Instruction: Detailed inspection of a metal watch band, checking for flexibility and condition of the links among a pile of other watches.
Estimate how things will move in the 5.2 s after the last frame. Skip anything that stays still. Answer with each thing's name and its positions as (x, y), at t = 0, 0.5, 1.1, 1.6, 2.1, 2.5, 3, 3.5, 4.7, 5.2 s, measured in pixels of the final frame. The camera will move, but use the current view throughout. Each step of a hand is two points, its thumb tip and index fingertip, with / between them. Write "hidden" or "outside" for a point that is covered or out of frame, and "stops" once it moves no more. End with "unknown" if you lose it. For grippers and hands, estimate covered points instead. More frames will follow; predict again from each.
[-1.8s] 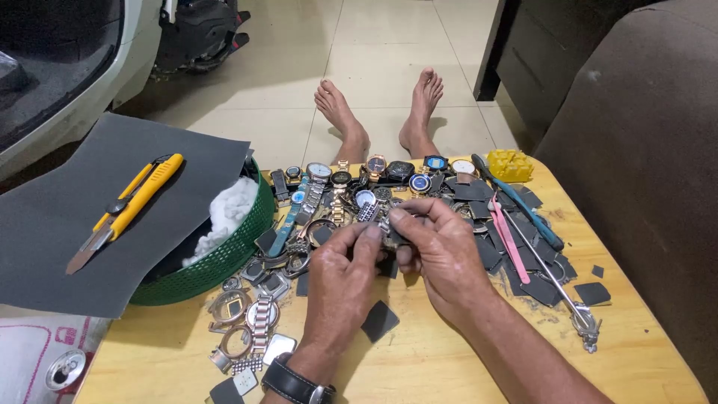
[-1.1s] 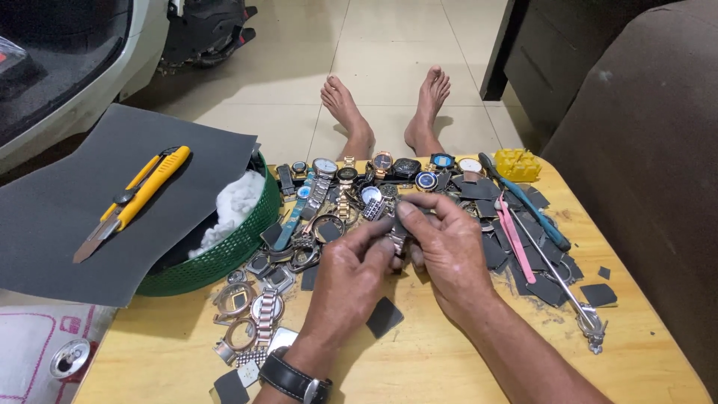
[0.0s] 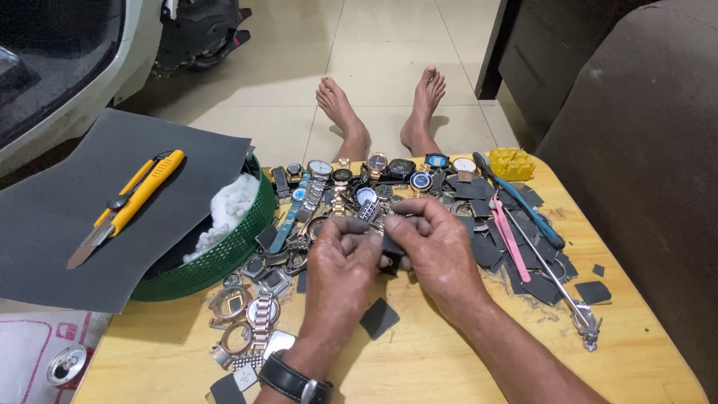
silver metal link watch band: (377, 227) (379, 227) (387, 238) (388, 246) (369, 227) (352, 230) (384, 244) (385, 259) (400, 268) (384, 255)
small dark sandpaper piece: (393, 244) (392, 243) (400, 237) (398, 230) (388, 252) (391, 260) (392, 241) (390, 245) (395, 235) (388, 242)
left hand: (378, 245)/(369, 230) (378, 245)/(377, 226) (375, 247)/(393, 225) (404, 256)/(397, 229) (364, 226)/(369, 231) (337, 224)/(342, 226) (370, 234)/(377, 235) (374, 234)/(383, 238) (388, 250)/(392, 257) (372, 235)/(380, 240)
right hand: (389, 226)/(391, 211) (391, 228)/(397, 204) (398, 224)/(404, 201) (402, 217)/(403, 207) (390, 233)/(386, 229) (387, 248)/(388, 244) (391, 230)/(386, 219) (388, 229)/(386, 223) (395, 222)/(394, 216) (388, 228)/(387, 224)

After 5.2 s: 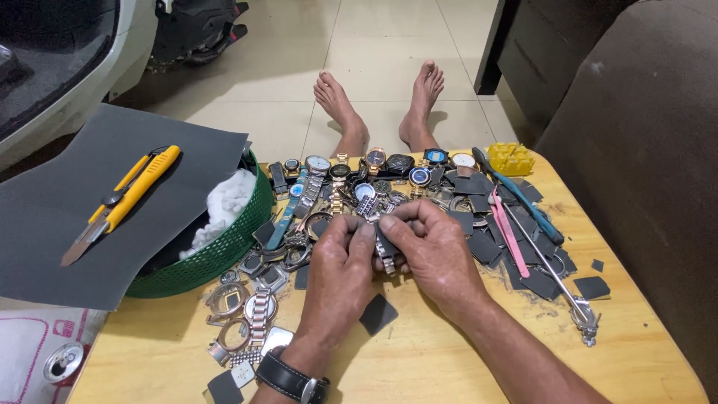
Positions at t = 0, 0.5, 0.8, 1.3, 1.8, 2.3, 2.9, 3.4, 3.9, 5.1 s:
silver metal link watch band: (383, 251) (376, 236) (385, 252) (382, 243) (382, 241) (386, 245) (389, 250) (396, 257) (372, 259) (379, 236)
left hand: (371, 232)/(378, 237) (365, 227)/(371, 228) (375, 232)/(382, 232) (375, 231)/(382, 233) (373, 227)/(379, 232) (374, 233)/(381, 236) (379, 235)/(387, 238) (384, 241)/(391, 249) (365, 237)/(376, 248) (373, 228)/(380, 232)

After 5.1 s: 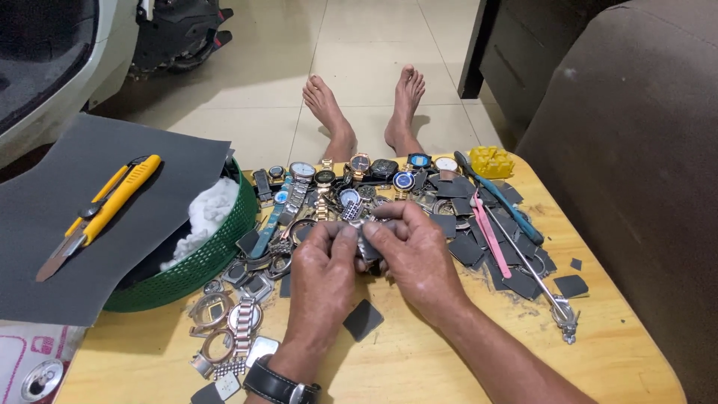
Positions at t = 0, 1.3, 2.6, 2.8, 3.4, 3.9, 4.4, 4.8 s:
silver metal link watch band: (361, 242) (372, 226) (360, 249) (357, 253) (348, 239) (346, 232) (362, 233) (361, 248)
small dark sandpaper piece: (370, 244) (389, 229) (382, 233) (378, 241) (385, 246) (390, 230) (377, 254) (375, 243)
left hand: (355, 235)/(362, 238) (387, 254)/(387, 262) (379, 254)/(380, 258) (379, 252)/(378, 251) (365, 249)/(341, 218) (365, 237)/(342, 226) (354, 228)/(368, 244) (354, 232)/(367, 241)
right hand: (370, 232)/(371, 214) (388, 219)/(388, 205) (380, 221)/(375, 219) (373, 230)/(369, 219) (378, 232)/(374, 218) (391, 215)/(388, 207) (374, 237)/(373, 224) (372, 229)/(372, 219)

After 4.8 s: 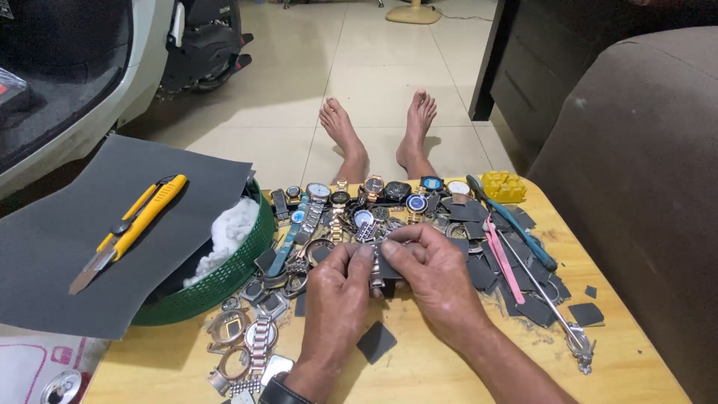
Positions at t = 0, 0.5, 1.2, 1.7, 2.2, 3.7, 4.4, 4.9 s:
silver metal link watch band: (376, 269) (375, 266) (384, 283) (382, 283) (376, 271) (380, 273) (374, 267) (374, 266)
left hand: (370, 254)/(382, 263) (369, 256)/(379, 266) (380, 265)/(388, 269) (374, 261)/(385, 270) (367, 255)/(374, 251) (375, 262)/(383, 255) (365, 257)/(374, 256) (367, 258)/(374, 250)

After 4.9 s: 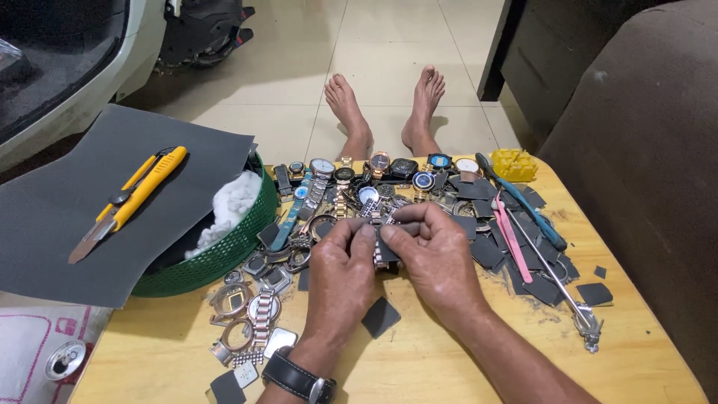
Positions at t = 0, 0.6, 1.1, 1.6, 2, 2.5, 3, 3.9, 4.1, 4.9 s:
silver metal link watch band: (378, 244) (371, 240) (370, 237) (376, 227) (391, 233) (384, 227) (383, 231) (389, 217) (387, 222) (392, 244)
small dark sandpaper piece: (389, 248) (383, 254) (381, 259) (398, 233) (407, 226) (390, 243) (394, 232) (392, 236) (398, 227) (389, 233)
left hand: (371, 234)/(379, 227) (362, 230)/(366, 219) (361, 230)/(364, 219) (372, 239)/(364, 211) (393, 246)/(400, 239) (377, 233)/(385, 233) (380, 237)/(389, 241) (385, 240)/(392, 237) (391, 247)/(395, 246) (389, 245)/(395, 244)
right hand: (386, 237)/(391, 218) (381, 243)/(382, 229) (377, 247)/(379, 235) (403, 224)/(407, 213) (412, 217)/(417, 201) (394, 232)/(396, 222) (397, 226)/(392, 217) (394, 229)/(393, 219) (403, 222)/(406, 210) (393, 225)/(399, 221)

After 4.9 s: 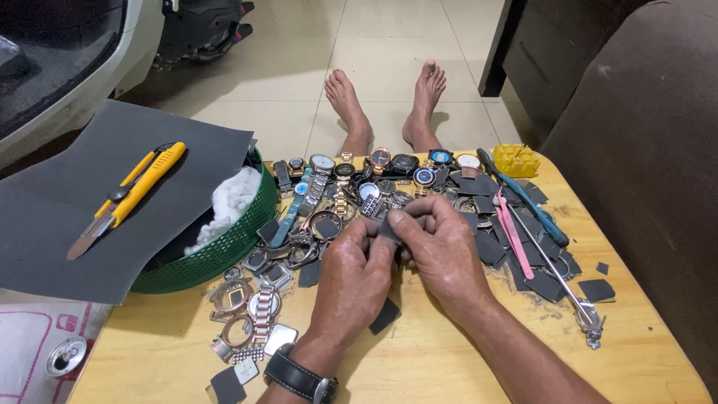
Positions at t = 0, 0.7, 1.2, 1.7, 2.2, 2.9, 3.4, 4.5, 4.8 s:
silver metal link watch band: (393, 240) (396, 239) (388, 217) (393, 215) (393, 213) (387, 213) (401, 239) (394, 208) (396, 210)
right hand: (394, 221)/(399, 217) (400, 221)/(405, 201) (400, 220)/(399, 206) (397, 224)/(397, 208) (394, 225)/(400, 205) (397, 224)/(398, 209) (404, 216)/(405, 200) (403, 221)/(404, 210) (398, 222)/(400, 220)

